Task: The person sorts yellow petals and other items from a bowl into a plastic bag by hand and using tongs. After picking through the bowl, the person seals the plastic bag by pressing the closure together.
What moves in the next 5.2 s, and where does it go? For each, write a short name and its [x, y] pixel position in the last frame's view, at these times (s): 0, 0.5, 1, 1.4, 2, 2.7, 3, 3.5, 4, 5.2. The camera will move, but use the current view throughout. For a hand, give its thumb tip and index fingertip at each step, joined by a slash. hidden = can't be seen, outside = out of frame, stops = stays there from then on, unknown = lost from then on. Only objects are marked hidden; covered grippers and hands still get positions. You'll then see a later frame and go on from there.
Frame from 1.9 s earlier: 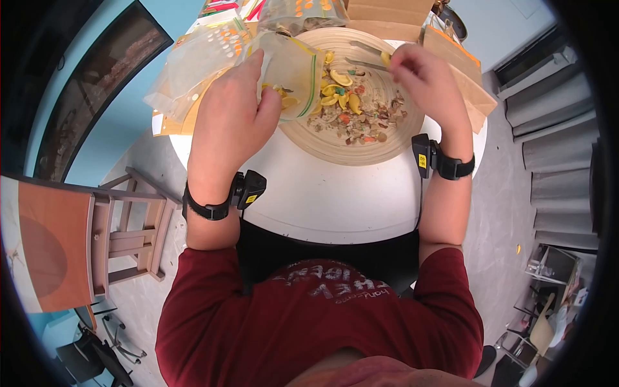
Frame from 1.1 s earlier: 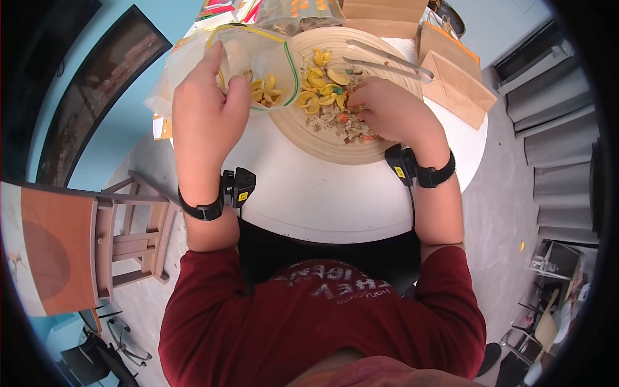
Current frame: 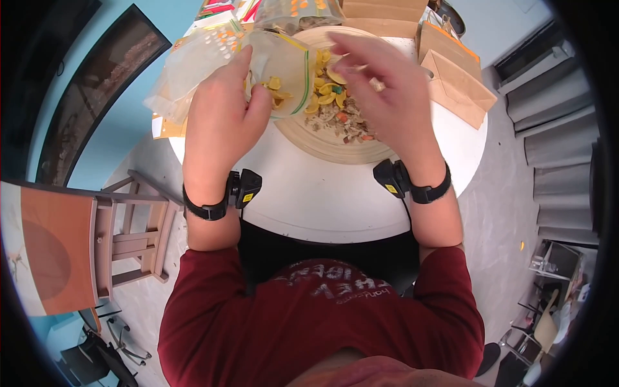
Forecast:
yellow lemon slice: [340, 99] [347, 108] [350, 101] [353, 94] hidden hidden hidden hidden hidden hidden
pale yellow lemon slice: hidden hidden hidden hidden hidden [355, 84] [422, 15] hidden hidden hidden
right hand: [346, 64]/[335, 36] [362, 103]/[348, 96] [359, 109]/[353, 103] [363, 94]/[364, 90] [343, 81]/[332, 66] [369, 92]/[365, 84] [398, 40]/[406, 16] [410, 95]/[399, 84] [400, 117]/[396, 103] [392, 107]/[391, 101]

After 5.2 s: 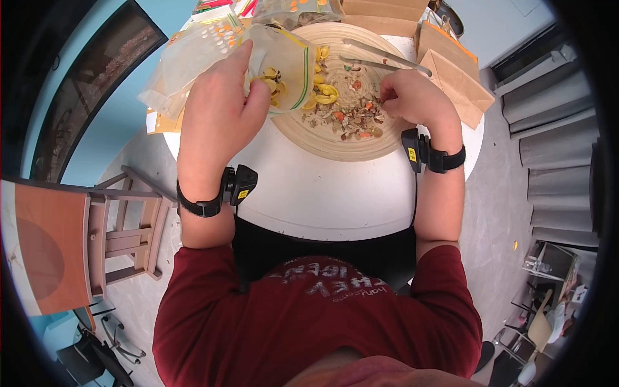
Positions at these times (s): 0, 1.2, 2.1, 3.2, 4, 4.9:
clear zip bag with green and yellow seal: [277, 70] [230, 55] [273, 60] [281, 63] [259, 60] [267, 62]
yellow lemon slice: hidden [332, 92] [352, 101] [326, 48] hidden hidden
left hand: [255, 82]/[250, 49] [212, 60]/[188, 38] [263, 81]/[250, 49] [268, 89]/[256, 52] [240, 79]/[225, 49] [258, 83]/[244, 51]
right hand: [390, 105]/[389, 99] [356, 108]/[345, 103] [355, 107]/[351, 102] [332, 75]/[332, 63] [337, 111]/[313, 99] [339, 90]/[334, 85]

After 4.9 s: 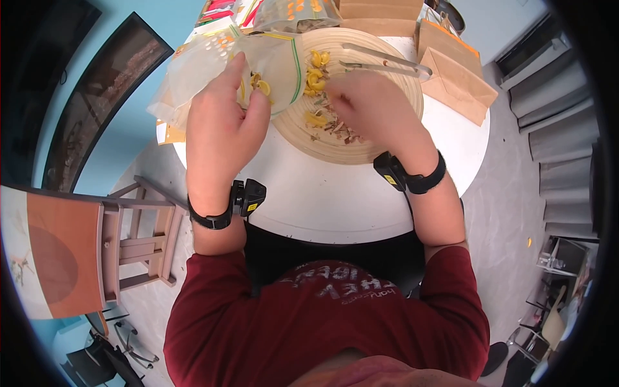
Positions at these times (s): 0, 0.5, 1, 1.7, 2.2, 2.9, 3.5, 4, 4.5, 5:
clear zip bag with green and yellow seal: [265, 73] [260, 73] [261, 72] [260, 74] [264, 74] [262, 73] [218, 71] [195, 75] [187, 79] [201, 85]
left hand: [258, 93]/[243, 63] [250, 94]/[237, 65] [250, 93]/[238, 61] [248, 96]/[237, 66] [254, 96]/[242, 65] [252, 97]/[239, 63] [212, 87]/[200, 60] [191, 89]/[184, 61] [184, 96]/[183, 70] [194, 101]/[196, 75]
right hand: [339, 95]/[333, 91] [330, 99]/[317, 92] [343, 101]/[336, 99] [355, 103]/[347, 100] [353, 108]/[351, 108] [337, 77]/[328, 63] [339, 103]/[338, 59] [298, 98]/[291, 59] [308, 93]/[297, 75] [345, 90]/[338, 85]

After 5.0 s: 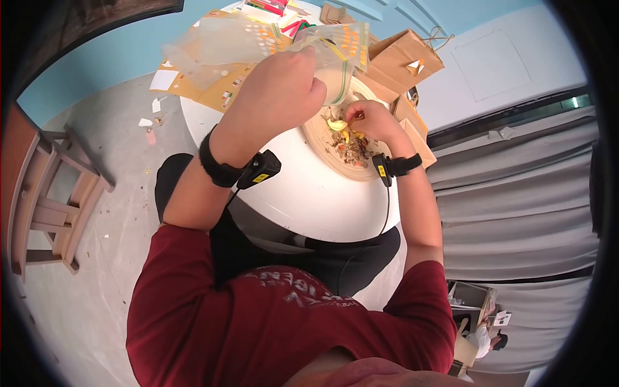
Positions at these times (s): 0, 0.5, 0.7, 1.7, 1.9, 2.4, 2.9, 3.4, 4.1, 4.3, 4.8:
clear zip bag with green and yellow seal: [324, 73] [335, 81] [342, 83] [358, 102] stops
yellow lemon wedge: hidden [370, 128] [373, 128] [373, 135] [375, 132] [383, 123] [380, 134] [380, 136] [385, 149] [386, 151] [385, 139]
left hand: [309, 78]/[307, 58] [327, 94]/[323, 68] [333, 98]/[331, 72] [340, 106]/[336, 78] [338, 106]/[335, 77] [346, 96]/[355, 69] [370, 141]/[378, 130] [371, 142]/[371, 136] [380, 151]/[380, 159] [381, 152]/[381, 160] [377, 144]/[376, 139]
right hand: [355, 126]/[351, 120] [372, 134]/[370, 129] [375, 133]/[372, 127] [380, 136]/[376, 129] [380, 133]/[378, 127] [389, 125]/[387, 120] [388, 137]/[385, 131] [387, 141]/[389, 136] [393, 152]/[388, 153] [395, 153]/[387, 155] [396, 139]/[390, 158]

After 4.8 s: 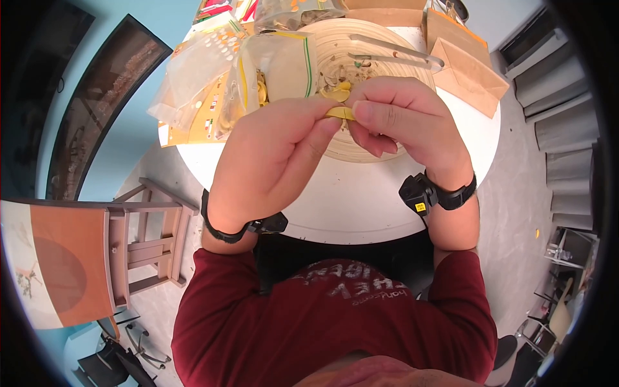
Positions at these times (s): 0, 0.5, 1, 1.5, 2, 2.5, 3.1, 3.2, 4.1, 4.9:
yellow lemon wedge: [340, 113] [345, 126] [341, 115] [334, 122] [331, 119] [336, 123] [334, 116] stops
left hand: [330, 128]/[333, 117] [332, 142]/[336, 124] [332, 131]/[335, 108] [327, 140]/[330, 112] [325, 136]/[328, 111] [326, 134]/[327, 119] [328, 136]/[329, 105] [328, 135]/[328, 102] [327, 131]/[336, 104] [321, 132]/[325, 112]
right hand: [354, 106]/[364, 142] [357, 126]/[351, 144] [356, 121]/[354, 126] [348, 127]/[347, 126] [347, 113]/[341, 125] [346, 107]/[344, 134] [352, 104]/[348, 129] [351, 106]/[346, 126] [349, 116]/[336, 118] [351, 104]/[344, 126]

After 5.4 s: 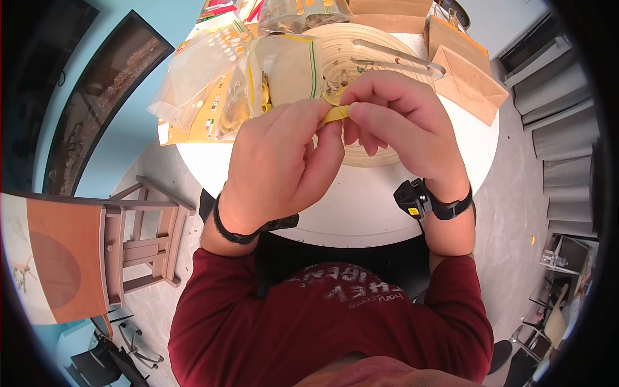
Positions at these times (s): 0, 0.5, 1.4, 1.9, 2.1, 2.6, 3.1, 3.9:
clear zip bag with green and yellow seal: [280, 74] [280, 74] [280, 74] [280, 74] [273, 77] [259, 84] [279, 90] [284, 91]
yellow lemon wedge: [337, 114] [338, 116] [467, 49] hidden hidden hidden hidden hidden
left hand: [329, 128]/[330, 119] [332, 130]/[330, 125] [260, 96]/[257, 93] [257, 99]/[241, 92] [243, 92]/[237, 87] [210, 96]/[208, 82] [242, 100]/[246, 76] [252, 96]/[259, 83]
right hand: [354, 106]/[345, 118] [355, 105]/[349, 116] [485, 71]/[473, 36] [393, 75]/[385, 60] [401, 95]/[390, 84] [394, 99]/[382, 92] [393, 100]/[389, 95] [390, 91]/[378, 80]

